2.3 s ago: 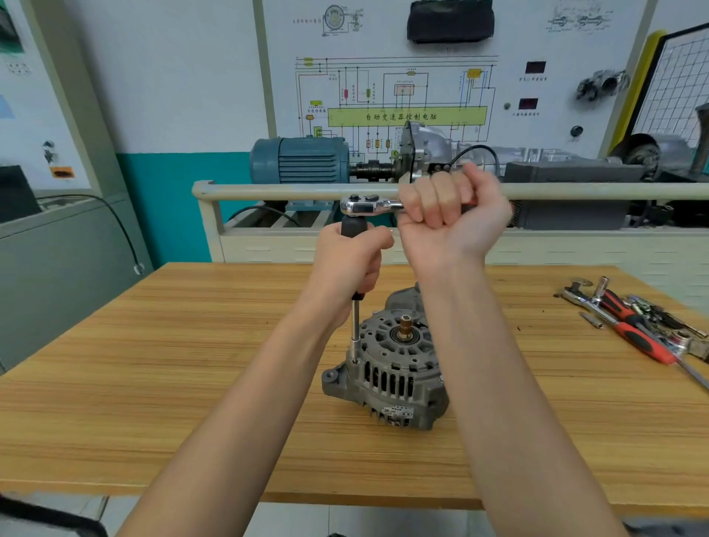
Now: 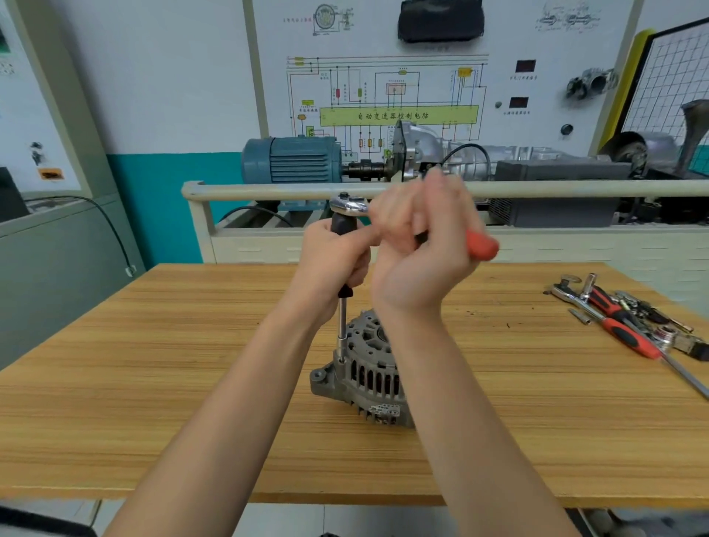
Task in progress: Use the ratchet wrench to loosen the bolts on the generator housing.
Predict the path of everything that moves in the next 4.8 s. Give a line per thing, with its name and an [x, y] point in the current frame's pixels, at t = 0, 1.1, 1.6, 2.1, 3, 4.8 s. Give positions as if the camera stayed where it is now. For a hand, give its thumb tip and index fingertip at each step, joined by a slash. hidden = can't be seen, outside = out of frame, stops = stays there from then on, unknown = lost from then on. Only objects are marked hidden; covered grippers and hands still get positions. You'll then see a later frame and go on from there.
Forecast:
ratchet wrench with red and black handle: [399, 221] [407, 209] [401, 209] [398, 208] [393, 209] [393, 228]
left hand: [379, 236]/[364, 242] [376, 241]/[352, 247] [366, 232]/[342, 240] [374, 235]/[352, 243] [366, 233]/[344, 234] [368, 234]/[351, 240]
right hand: [402, 172]/[408, 230] [439, 161]/[452, 213] [430, 160]/[439, 207] [412, 165]/[436, 208] [419, 157]/[429, 213] [396, 182]/[406, 234]

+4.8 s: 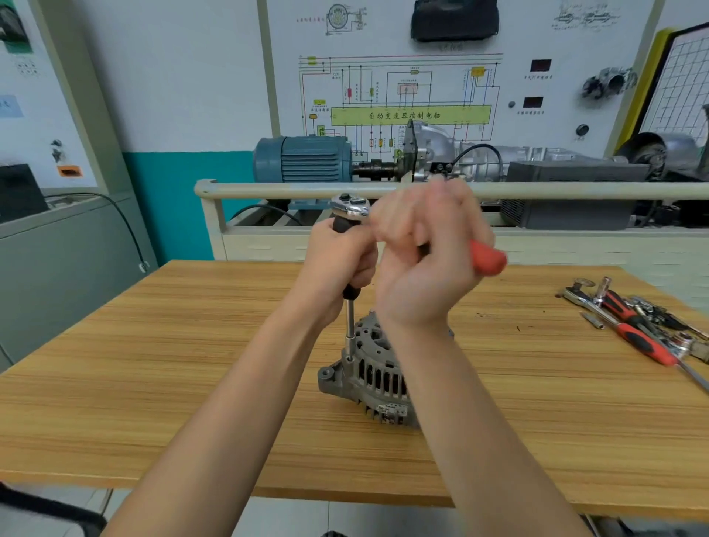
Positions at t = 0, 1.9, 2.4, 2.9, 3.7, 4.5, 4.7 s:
ratchet wrench with red and black handle: [404, 227] [385, 234] [394, 195] [401, 221] [393, 231] [404, 223] [415, 209]
left hand: [379, 234]/[362, 239] [395, 226]/[380, 249] [381, 237]/[350, 242] [394, 241]/[379, 249] [381, 220]/[370, 235] [366, 219]/[358, 225] [389, 232]/[367, 234]
right hand: [408, 181]/[418, 234] [379, 198]/[372, 248] [426, 160]/[445, 189] [398, 170]/[409, 215] [396, 185]/[400, 220] [410, 177]/[416, 219] [444, 154]/[457, 211]

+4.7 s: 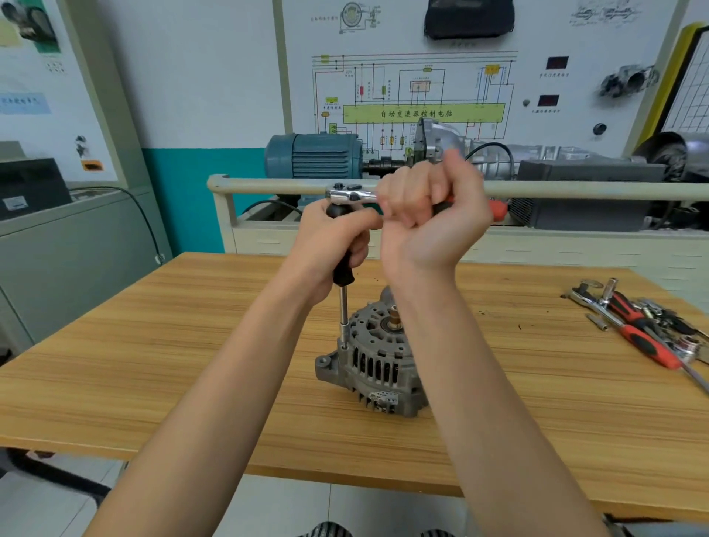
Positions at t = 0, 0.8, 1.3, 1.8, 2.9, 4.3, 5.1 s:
ratchet wrench with red and black handle: [401, 200] [386, 208] [402, 191] [407, 198] [383, 192] [365, 225] [374, 216]
left hand: [382, 225]/[359, 225] [365, 221]/[351, 219] [388, 221]/[357, 228] [383, 226]/[360, 225] [382, 227]/[352, 238] [375, 198]/[387, 228] [383, 197]/[363, 219]
right hand: [431, 148]/[439, 202] [393, 160]/[401, 208] [440, 156]/[453, 190] [438, 147]/[441, 195] [413, 153]/[430, 185] [354, 186]/[338, 214] [377, 172]/[372, 207]

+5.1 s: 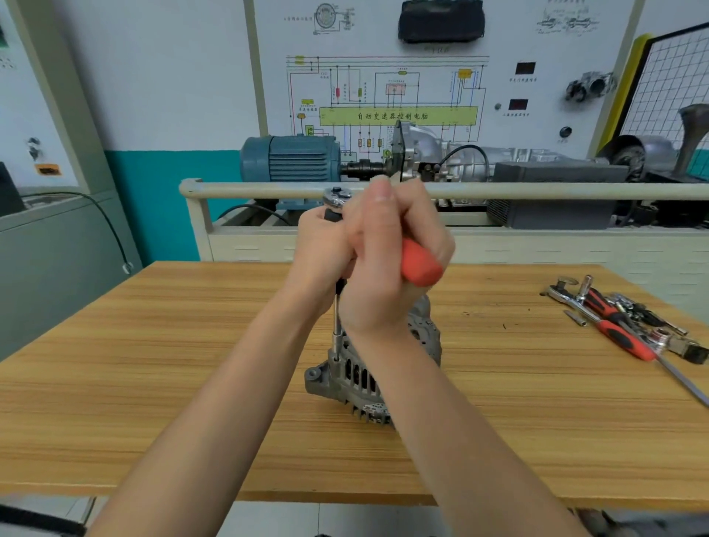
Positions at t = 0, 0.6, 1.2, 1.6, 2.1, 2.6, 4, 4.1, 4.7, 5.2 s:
ratchet wrench with red and black handle: [374, 226] [392, 198] [395, 200] [381, 194] [388, 199] [388, 207] [382, 196] [379, 194] [384, 209] [399, 199]
left hand: [375, 204]/[354, 226] [383, 233]/[344, 241] [369, 233]/[343, 233] [365, 225]/[331, 234] [368, 229]/[347, 234] [363, 225]/[341, 226] [378, 228]/[355, 239] [377, 226]/[351, 241] [362, 230]/[341, 231] [370, 237]/[341, 240]
right hand: [376, 180]/[373, 217] [430, 159]/[443, 192] [418, 158]/[438, 202] [415, 155]/[431, 190] [418, 147]/[424, 202] [422, 155]/[420, 207] [419, 156]/[433, 192] [407, 156]/[423, 191] [406, 153]/[411, 210] [434, 155]/[445, 200]

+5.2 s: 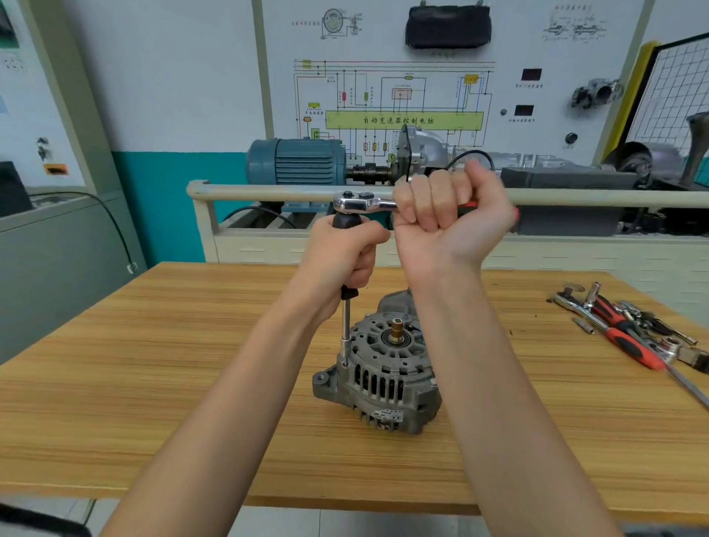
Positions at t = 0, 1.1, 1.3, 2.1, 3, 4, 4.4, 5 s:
ratchet wrench with red and black handle: [414, 205] [404, 215] [402, 218] [350, 243] hidden [377, 229] [374, 194] [401, 216]
left hand: [382, 242]/[354, 245] [371, 221]/[364, 233] [379, 237]/[365, 241] [352, 211]/[364, 233] unknown

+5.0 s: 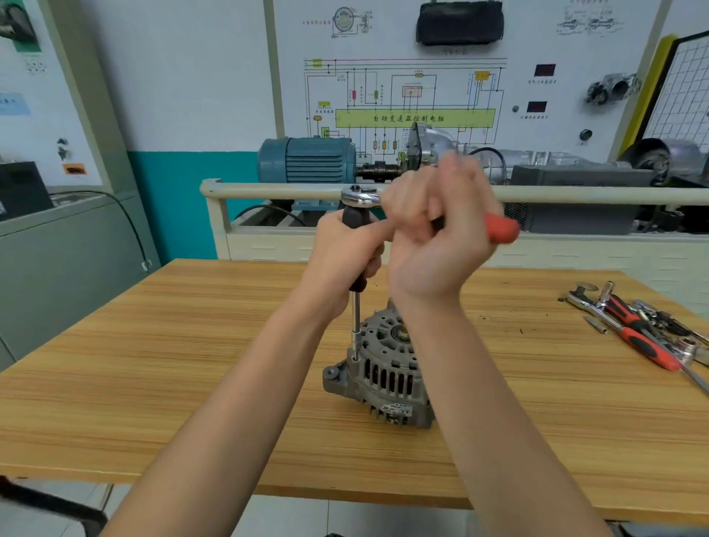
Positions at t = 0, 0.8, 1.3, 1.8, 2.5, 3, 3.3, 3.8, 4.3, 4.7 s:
ratchet wrench with red and black handle: [412, 210] [376, 224] [413, 192] [421, 210] [407, 220] [415, 196] [431, 217] [410, 194] [431, 207] [395, 191]
left hand: [389, 230]/[378, 234] [334, 179]/[350, 216] [395, 235]/[365, 237] [397, 231]/[378, 238] [397, 209]/[397, 229] [412, 235]/[375, 239] [397, 225]/[387, 230] [405, 232]/[372, 245] [392, 234]/[369, 238] [403, 232]/[363, 243]
right hand: [418, 152]/[426, 206] [347, 184]/[331, 225] [455, 150]/[470, 188] [429, 159]/[434, 214] [397, 179]/[396, 204] [452, 160]/[470, 194] [448, 172]/[455, 225] [448, 157]/[467, 190] [465, 152]/[472, 220] [422, 153]/[446, 187]

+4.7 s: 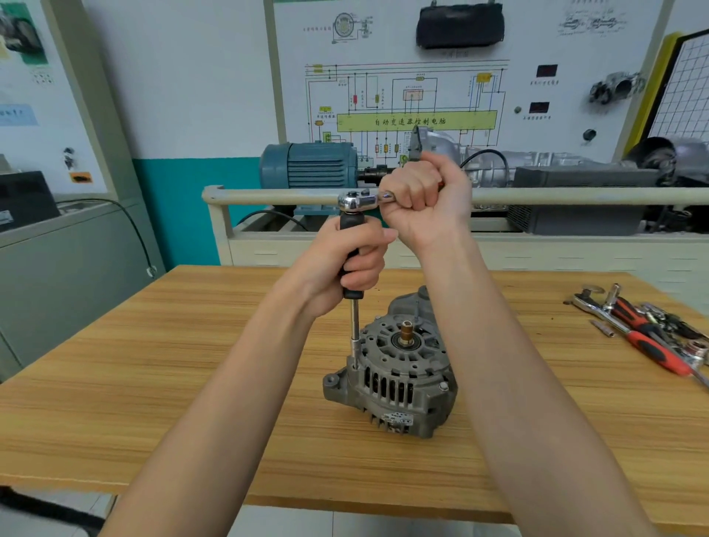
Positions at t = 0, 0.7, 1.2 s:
ratchet wrench with red and black handle: [392, 197] [400, 197] [396, 242]
left hand: [399, 239]/[359, 251] [395, 245]/[377, 250] [387, 237]/[391, 241]
right hand: [419, 159]/[443, 193] [426, 161]/[448, 194] [395, 190]/[382, 226]

